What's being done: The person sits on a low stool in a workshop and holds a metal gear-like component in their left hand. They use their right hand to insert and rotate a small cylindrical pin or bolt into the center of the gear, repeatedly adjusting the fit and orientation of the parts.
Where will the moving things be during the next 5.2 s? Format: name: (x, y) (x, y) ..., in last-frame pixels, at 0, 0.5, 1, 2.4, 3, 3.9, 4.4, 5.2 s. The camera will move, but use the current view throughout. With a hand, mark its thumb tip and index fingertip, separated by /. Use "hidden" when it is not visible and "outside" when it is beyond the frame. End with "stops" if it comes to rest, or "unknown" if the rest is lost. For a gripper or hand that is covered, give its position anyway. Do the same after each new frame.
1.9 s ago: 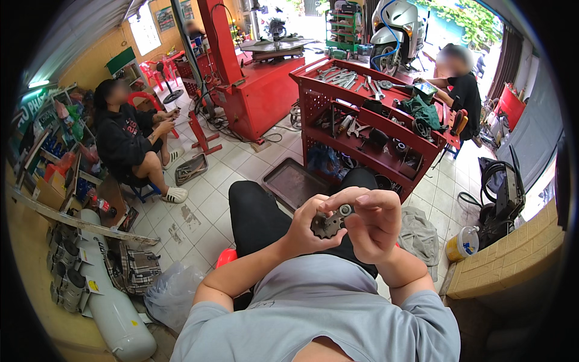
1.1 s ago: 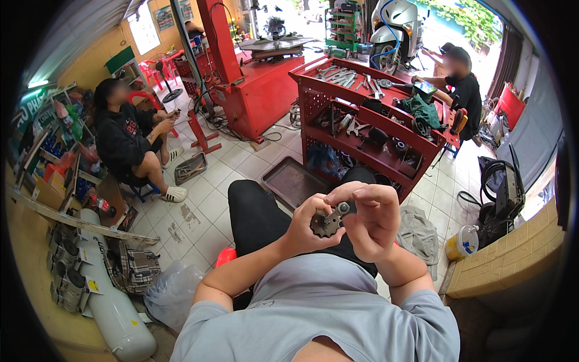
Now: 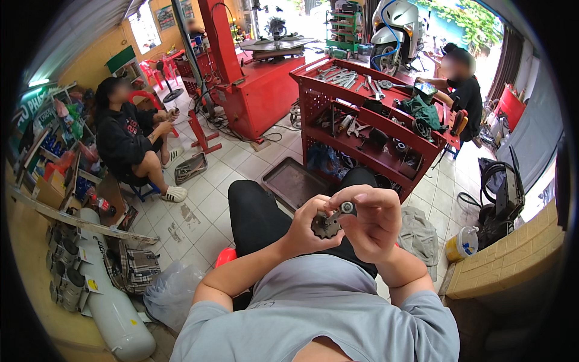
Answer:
toothed metal sprocket assembly: (326, 225) (334, 220) (340, 225) (335, 213) (315, 201) (313, 205) stops
long steel bolt: (338, 214) (345, 204) (351, 199) (347, 198) (327, 201) (329, 209) (330, 215) (334, 216)
left hand: (342, 235)/(332, 212) (325, 228)/(336, 189) (353, 246)/(355, 204) (349, 225)/(345, 197) (329, 211)/(315, 185) (327, 214)/(317, 197) (329, 218)/(321, 193) (330, 216)/(320, 191)
right hand: (343, 219)/(355, 198) (360, 198)/(368, 186) (361, 180)/(368, 168) (348, 197)/(341, 185) (282, 253)/(292, 233) (306, 248)/(315, 226) (327, 232)/(336, 204) (329, 229)/(343, 206)

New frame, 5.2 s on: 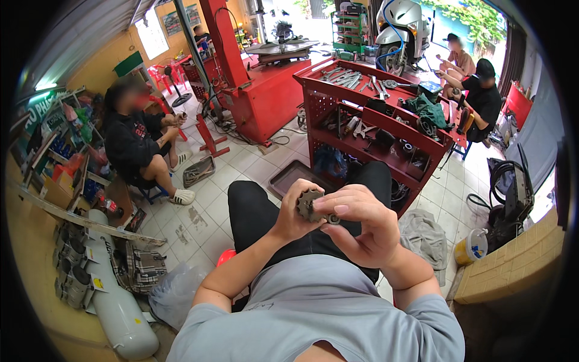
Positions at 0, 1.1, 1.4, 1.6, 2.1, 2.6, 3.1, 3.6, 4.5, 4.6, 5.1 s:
right hand: (323, 230)/(333, 205) (324, 229)/(337, 210) (318, 230)/(329, 207) (323, 229)/(334, 211) (331, 227)/(343, 204) (329, 225)/(343, 200) (333, 223)/(345, 200) (327, 225)/(342, 202) (331, 221)/(343, 202) (328, 224)/(342, 202) (334, 215)/(346, 191)

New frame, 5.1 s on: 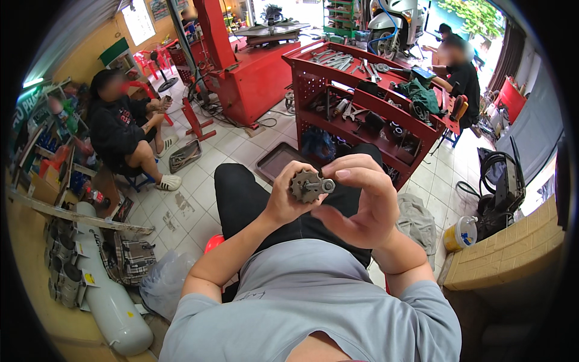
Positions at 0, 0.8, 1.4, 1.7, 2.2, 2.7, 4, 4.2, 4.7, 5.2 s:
toothed metal sprocket assembly: (306, 186) (310, 189) (337, 214) (327, 210) (320, 206) (316, 205) (317, 203) stops
long steel bolt: (318, 186) (325, 177) (344, 185) (338, 183) (328, 185) (328, 186) (322, 185) stops
left hand: (322, 200)/(313, 174) (326, 204)/(320, 175) (315, 222)/(334, 177) (338, 236)/(340, 185) (337, 222)/(331, 195) (334, 216)/(324, 185) stops
right hand: (327, 197)/(341, 171) (321, 177)/(322, 162) (339, 163)/(334, 151) (338, 166)/(332, 153) (330, 175)/(324, 151) (325, 188)/(324, 159) (331, 177)/(318, 163) (328, 181)/(323, 158) (323, 178)/(329, 155) (325, 180)/(323, 154)

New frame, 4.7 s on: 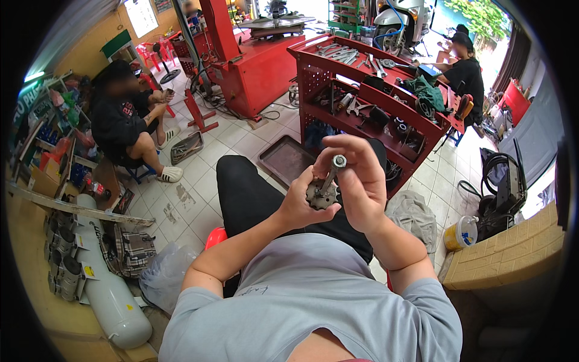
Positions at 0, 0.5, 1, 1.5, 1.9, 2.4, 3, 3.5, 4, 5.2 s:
left hand: (337, 209)/(329, 176) (338, 209)/(331, 178) (338, 209)/(330, 178) (342, 212)/(329, 179) (340, 207)/(328, 177) (339, 206)/(327, 176) (340, 205)/(326, 176) (340, 204)/(327, 176) (340, 203)/(327, 175) (335, 195)/(323, 170)
right hand: (332, 172)/(337, 148) (334, 174)/(331, 147) (332, 175)/(333, 143) (331, 176)/(333, 151) (333, 170)/(343, 146) (336, 170)/(335, 145) (341, 168)/(332, 139) (339, 161)/(334, 143) (340, 164)/(336, 137) (335, 156)/(338, 136)

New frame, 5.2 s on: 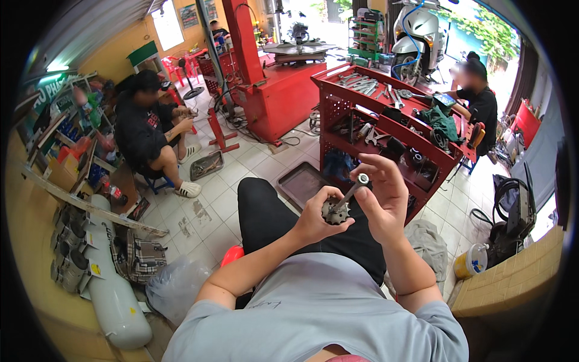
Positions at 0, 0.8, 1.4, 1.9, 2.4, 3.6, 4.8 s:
toothed metal sprocket assembly: (335, 212) (331, 208) (333, 209) (322, 201) (326, 204) (324, 196) (333, 211)
long steel bolt: (349, 194) (343, 190) (351, 194) (338, 184) (336, 188) (334, 190) (346, 196)
left hand: (352, 222)/(341, 198) (348, 218)/(336, 195) (349, 219)/(338, 195) (340, 215)/(331, 189) (345, 214)/(330, 191) (341, 219)/(330, 191) (351, 220)/(340, 195)
right hand: (355, 186)/(359, 167) (356, 186)/(358, 171) (351, 192)/(354, 171) (308, 264)/(341, 266) (297, 293)/(336, 287) (314, 184)/(339, 142) (345, 197)/(350, 176)

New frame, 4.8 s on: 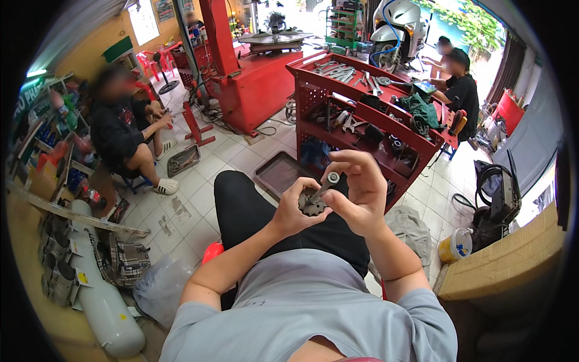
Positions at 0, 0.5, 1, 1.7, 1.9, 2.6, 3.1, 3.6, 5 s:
toothed metal sprocket assembly: (312, 202) (313, 201) (311, 199) (321, 208) (325, 203) (336, 198) (324, 200) (319, 196) (318, 193)
long steel bolt: (324, 188) (326, 185) (323, 182) (337, 167) (340, 167) (344, 167) (326, 175) (323, 174) (323, 171)
left hand: (331, 211)/(318, 185) (332, 209)/(318, 185) (330, 207)/(316, 182) (332, 222)/(331, 190) (333, 220)/(330, 189) (333, 217)/(331, 189) (335, 218)/(330, 190) (332, 208)/(325, 186) (331, 206)/(322, 183)
right hand: (323, 188)/(328, 167) (327, 184)/(329, 155) (325, 175)/(330, 149) (350, 133)/(345, 120) (353, 134)/(350, 120) (349, 138)/(351, 122) (327, 157)/(320, 138) (322, 162)/(324, 144) (319, 161)/(328, 136)

